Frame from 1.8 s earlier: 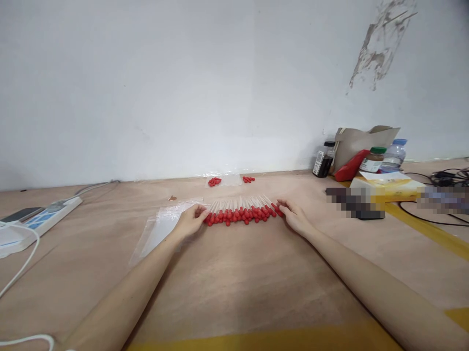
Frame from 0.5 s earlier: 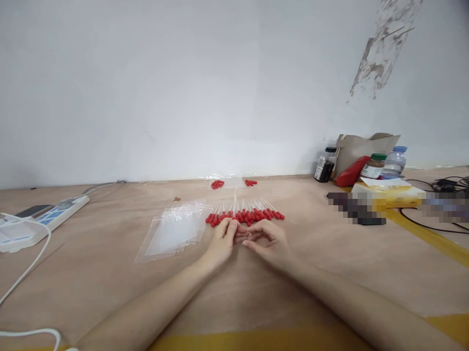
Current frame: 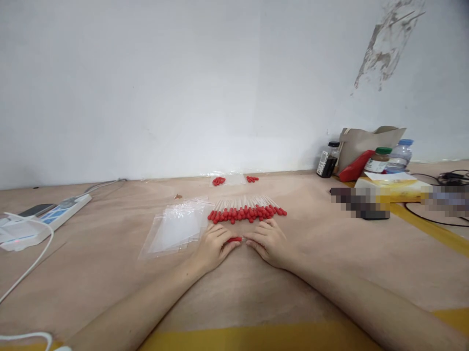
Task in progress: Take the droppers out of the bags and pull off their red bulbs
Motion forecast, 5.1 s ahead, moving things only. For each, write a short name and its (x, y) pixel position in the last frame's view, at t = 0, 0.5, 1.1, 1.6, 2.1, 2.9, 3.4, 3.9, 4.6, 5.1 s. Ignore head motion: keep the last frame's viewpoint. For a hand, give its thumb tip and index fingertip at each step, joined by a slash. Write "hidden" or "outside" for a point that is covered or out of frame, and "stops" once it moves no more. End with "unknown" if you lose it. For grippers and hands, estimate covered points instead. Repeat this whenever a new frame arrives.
red rubber bulb: (235, 240) (240, 243) (224, 228) stops
clear glass dropper tube: (245, 239) (248, 243) (260, 228) (260, 236) stops
red rubber bulb: hidden hidden hidden hidden hidden hidden (222, 225) (231, 233) (239, 242) (238, 248)
clear glass dropper tube: hidden hidden hidden hidden hidden hidden (234, 212) (251, 227) (248, 242) (248, 247)
left hand: (239, 244)/(240, 241) (240, 246)/(236, 248) (222, 232)/(227, 229) (231, 240)/(228, 236) (224, 221)/(221, 224) (260, 202)/(254, 208) (228, 224)/(223, 233) (227, 237)/(224, 234) (239, 245)/(246, 234) (233, 246)/(239, 248)
right hand: (249, 242)/(243, 238) (251, 243)/(250, 246) (266, 231)/(260, 230) (256, 240)/(259, 238) (257, 242)/(260, 231) (264, 235)/(276, 240) (260, 235)/(272, 240) (261, 234)/(265, 215) (254, 242)/(248, 240) (258, 245)/(255, 246)

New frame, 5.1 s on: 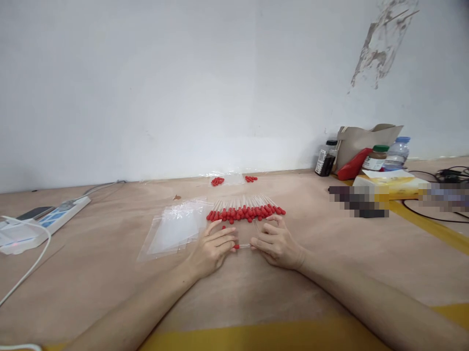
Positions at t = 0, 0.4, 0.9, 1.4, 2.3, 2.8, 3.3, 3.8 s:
red rubber bulb: (237, 247) (213, 221) (219, 230) stops
clear glass dropper tube: (246, 246) (261, 224) (259, 227) (259, 228) (258, 230) hidden hidden hidden
red rubber bulb: hidden hidden hidden (211, 217) (217, 206) (238, 235) (240, 245) (241, 247)
clear glass dropper tube: hidden hidden hidden hidden (225, 195) (249, 234) (249, 245) (251, 246)
left hand: (232, 245)/(238, 247) (209, 225)/(216, 214) (218, 229)/(217, 227) (220, 220)/(217, 218) (215, 210)/(211, 204) (232, 240)/(236, 237) (239, 246)/(237, 247) (231, 246)/(233, 248)
right hand: (256, 244)/(253, 244) (270, 225)/(264, 222) (260, 234)/(261, 232) (266, 224)/(264, 226) (270, 215)/(267, 216) (256, 236)/(250, 231) (256, 244)/(254, 244) (265, 241)/(262, 243)

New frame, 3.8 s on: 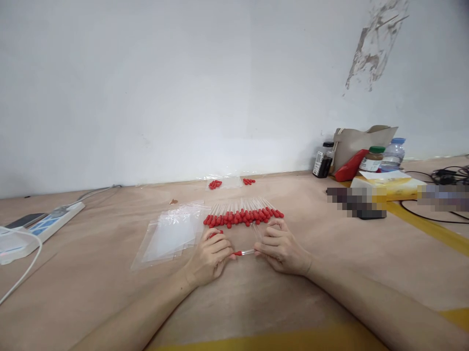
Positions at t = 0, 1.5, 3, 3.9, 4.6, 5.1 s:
red rubber bulb: (238, 253) (211, 234) stops
clear glass dropper tube: (249, 252) (255, 239) (254, 241) hidden hidden hidden
red rubber bulb: hidden hidden (234, 213) (229, 243) (235, 258) (195, 228)
clear glass dropper tube: hidden hidden hidden (245, 244) (245, 257) (250, 224)
left hand: (228, 253)/(230, 255) (219, 223)/(216, 224) (244, 214)/(236, 213) (226, 247)/(223, 246) (231, 259)/(235, 261) (198, 227)/(203, 223)
right hand: (263, 247)/(260, 248) (255, 253)/(254, 233) (257, 235)/(256, 229) (253, 247)/(247, 235) (251, 257)/(247, 258) (260, 225)/(255, 226)

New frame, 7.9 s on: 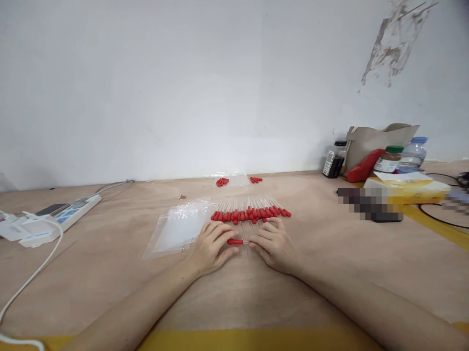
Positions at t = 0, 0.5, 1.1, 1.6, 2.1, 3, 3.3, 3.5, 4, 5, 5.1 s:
red rubber bulb: (235, 242) (238, 252) (202, 222) (210, 229) hidden hidden hidden hidden hidden (210, 230) (210, 230)
clear glass dropper tube: (248, 243) (248, 252) (253, 226) (248, 236) (252, 233) hidden hidden hidden hidden hidden hidden
red rubber bulb: hidden hidden hidden hidden (229, 212) (232, 237) (236, 240) (238, 246) (240, 253) (203, 227) (203, 227)
clear glass dropper tube: hidden hidden hidden hidden hidden (247, 234) (247, 241) (247, 246) (249, 253) (252, 236) (251, 237)
left hand: (236, 247)/(238, 236) (237, 253)/(235, 255) (208, 224)/(208, 221) (211, 221)/(210, 220) (238, 218)/(234, 213) (225, 242)/(228, 238) (233, 245)/(237, 233) (238, 249)/(241, 244) (236, 254)/(240, 256) (208, 224)/(207, 224) (207, 222)/(207, 223)
right hand: (253, 244)/(249, 242) (256, 251)/(254, 253) (260, 228)/(256, 230) (246, 251)/(247, 241) (271, 225)/(268, 227) (258, 239)/(250, 228) (252, 244)/(249, 242) (251, 246)/(248, 246) (257, 254)/(253, 254) (252, 239)/(252, 237) (249, 245)/(250, 239)

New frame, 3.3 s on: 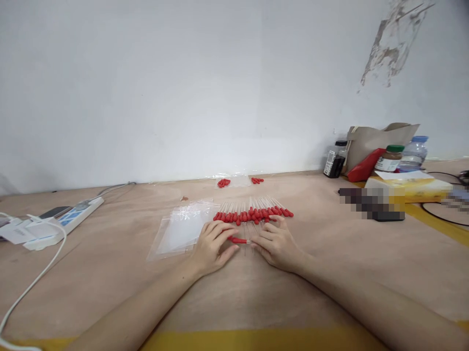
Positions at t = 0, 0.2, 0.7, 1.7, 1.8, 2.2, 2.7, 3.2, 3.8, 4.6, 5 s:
red rubber bulb: (239, 241) (241, 247) (244, 253) (206, 228) (206, 228) stops
clear glass dropper tube: (251, 242) (250, 247) (253, 253) (256, 237) (254, 237) (256, 236) (256, 236) hidden hidden hidden hidden
red rubber bulb: hidden hidden hidden hidden hidden hidden (219, 217) (220, 205) (223, 225) (243, 242) (243, 249)
clear glass dropper tube: hidden hidden hidden hidden hidden hidden hidden (227, 194) (247, 221) (253, 241) (254, 248)
left hand: (237, 246)/(240, 234) (241, 249)/(244, 245) (240, 255)/(243, 256) (211, 225)/(210, 225) (209, 223)/(210, 224) (214, 222)/(211, 221) (227, 215)/(220, 220) (218, 205)/(215, 210) (223, 227)/(224, 227) (244, 246)/(245, 240) (241, 248)/(240, 251)
right hand: (255, 244)/(252, 243) (254, 247)/(251, 246) (260, 254)/(256, 254) (255, 239)/(255, 237) (252, 245)/(253, 239) (254, 239)/(254, 232) (264, 225)/(273, 232) (262, 230)/(269, 234) (271, 221)/(271, 220) (260, 242)/(257, 242) (262, 247)/(261, 249)

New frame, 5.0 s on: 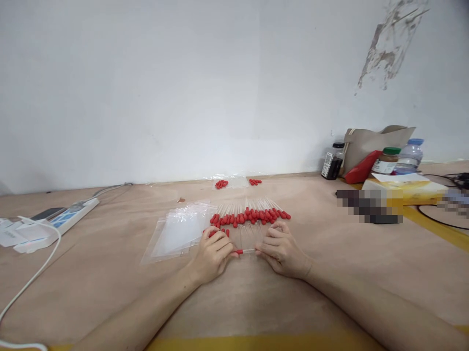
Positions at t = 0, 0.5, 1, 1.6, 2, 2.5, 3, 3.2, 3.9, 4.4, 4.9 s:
red rubber bulb: (239, 252) (198, 217) (202, 226) (207, 227) stops
clear glass dropper tube: (250, 251) (258, 224) (254, 235) (254, 240) (254, 240) (254, 240) hidden hidden hidden hidden hidden
red rubber bulb: hidden hidden hidden hidden (213, 220) (212, 219) (220, 224) (235, 235) (240, 250) (203, 215) (202, 226)
clear glass dropper tube: hidden hidden hidden hidden hidden hidden (244, 223) (248, 235) (249, 250) (258, 226) (255, 236)
left hand: (238, 251)/(236, 254) (198, 219)/(203, 216) (209, 224)/(204, 223) (203, 223)/(203, 224) (206, 211)/(205, 219) (213, 212)/(210, 211) (223, 226)/(224, 223) (229, 238)/(231, 235) (240, 250)/(239, 250) (201, 219)/(207, 212) (203, 219)/(203, 224)
right hand: (258, 250)/(258, 252) (265, 226)/(262, 226) (253, 243)/(252, 237) (255, 240)/(256, 235) (261, 234)/(264, 239) (263, 233)/(265, 238) (262, 233)/(265, 213) (257, 239)/(253, 231) (255, 249)/(254, 251) (265, 227)/(262, 227) (254, 241)/(252, 236)

